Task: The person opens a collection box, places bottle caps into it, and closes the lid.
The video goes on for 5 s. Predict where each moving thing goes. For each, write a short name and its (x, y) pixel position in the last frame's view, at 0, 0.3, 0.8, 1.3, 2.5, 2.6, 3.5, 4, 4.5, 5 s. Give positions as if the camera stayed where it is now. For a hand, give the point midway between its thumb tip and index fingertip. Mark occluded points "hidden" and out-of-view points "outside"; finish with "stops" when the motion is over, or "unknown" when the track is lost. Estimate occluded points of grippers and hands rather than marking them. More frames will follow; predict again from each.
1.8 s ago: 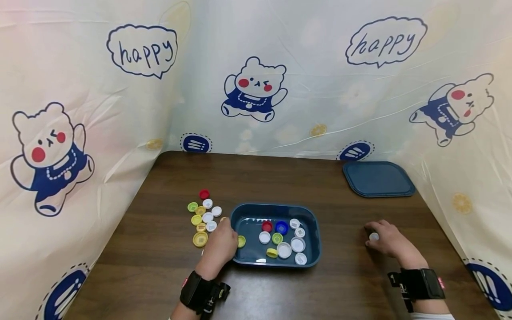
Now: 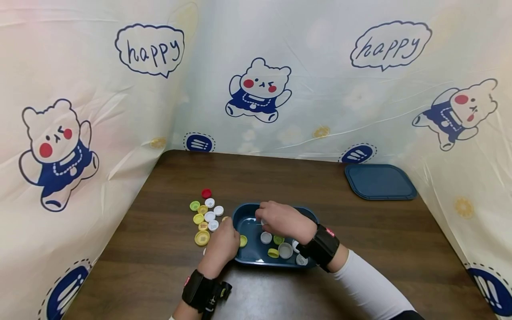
red bottle cap: (206, 194) (206, 194) (206, 194) (206, 194) (206, 194) (206, 194) (206, 194) (206, 194) (211, 190) (216, 185)
left hand: (227, 228) (227, 228) (227, 228) (227, 228) (227, 226) (227, 226) (214, 204) (202, 188) (204, 193) (213, 190)
right hand: (253, 227) (251, 227) (254, 224) (279, 213) (309, 226) (308, 227) stops

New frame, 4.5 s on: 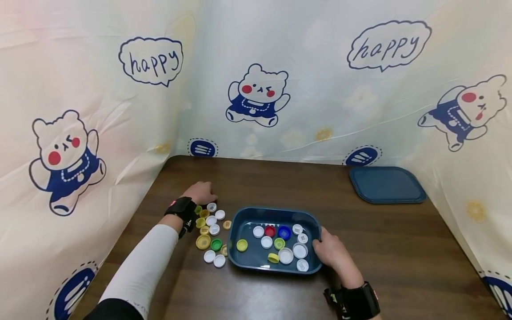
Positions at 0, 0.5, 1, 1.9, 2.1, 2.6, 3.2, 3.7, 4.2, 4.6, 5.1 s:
red bottle cap: (213, 194) (217, 189) (242, 214) (262, 250) stops
light green bottle cap: (198, 210) (198, 210) (198, 210) (198, 210) (198, 210) (198, 210) (198, 208) (197, 207) (198, 207) (201, 203) (230, 206)
left hand: (206, 197) (213, 194) (240, 220) (257, 258) (260, 256) (256, 236) (211, 201) (192, 207) (192, 210) (196, 207) (225, 211)

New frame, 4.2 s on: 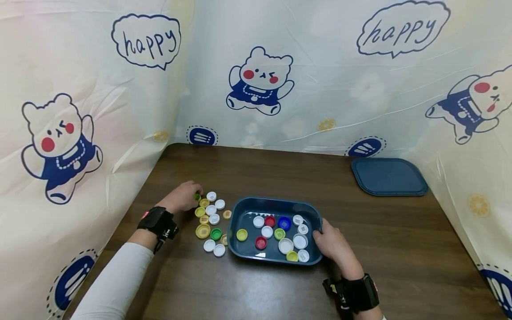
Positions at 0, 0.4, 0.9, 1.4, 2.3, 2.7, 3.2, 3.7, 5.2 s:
light green bottle cap: (198, 196) (200, 193) (230, 197) (251, 215) stops
white bottle cap: (211, 196) (211, 196) (211, 196) (211, 196) (211, 196) (211, 196) (212, 195) (213, 195) (249, 221)
left hand: (192, 200) (195, 197) (225, 202) (245, 218) (229, 195) (211, 188) (207, 195) (208, 198) (246, 226)

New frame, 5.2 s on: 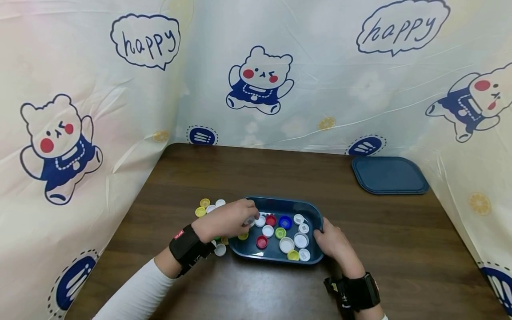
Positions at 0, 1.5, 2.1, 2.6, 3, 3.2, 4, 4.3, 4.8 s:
white bottle cap: (250, 220) (256, 232) stops
gold bottle cap: (205, 203) (205, 203) (205, 203) (207, 200) (208, 199) (208, 199) (229, 196) (235, 210) (242, 230)
left hand: (247, 225) (203, 196) (199, 200) (203, 202) (204, 202) (203, 202) (225, 203) (244, 227) (249, 243)

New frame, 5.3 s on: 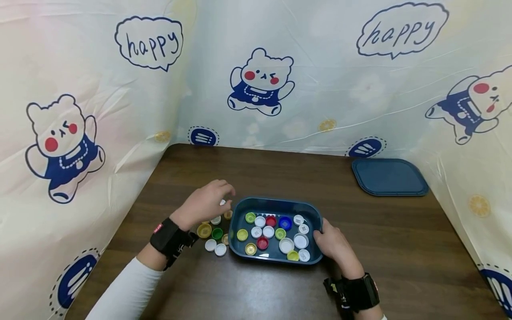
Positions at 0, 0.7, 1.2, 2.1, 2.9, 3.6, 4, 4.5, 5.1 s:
white bottle cap: (222, 203) (220, 204) (221, 205) (220, 203) (252, 220) (275, 245) (276, 253) stops
left hand: (226, 203) (217, 206) (217, 207) (216, 205) (249, 225) (273, 247) (270, 243) (240, 213) (220, 210)

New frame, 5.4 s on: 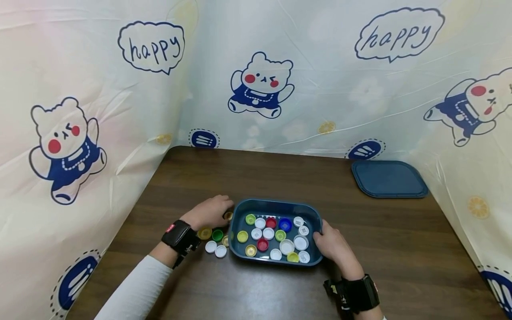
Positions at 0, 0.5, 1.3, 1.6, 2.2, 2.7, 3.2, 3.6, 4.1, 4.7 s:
small gold bottle cap: (228, 215) (230, 214) (227, 205) (236, 209) (252, 229) stops
left hand: (224, 217) (229, 219) (221, 209) (231, 213) (249, 231) (245, 224) (210, 207) (198, 213) stops

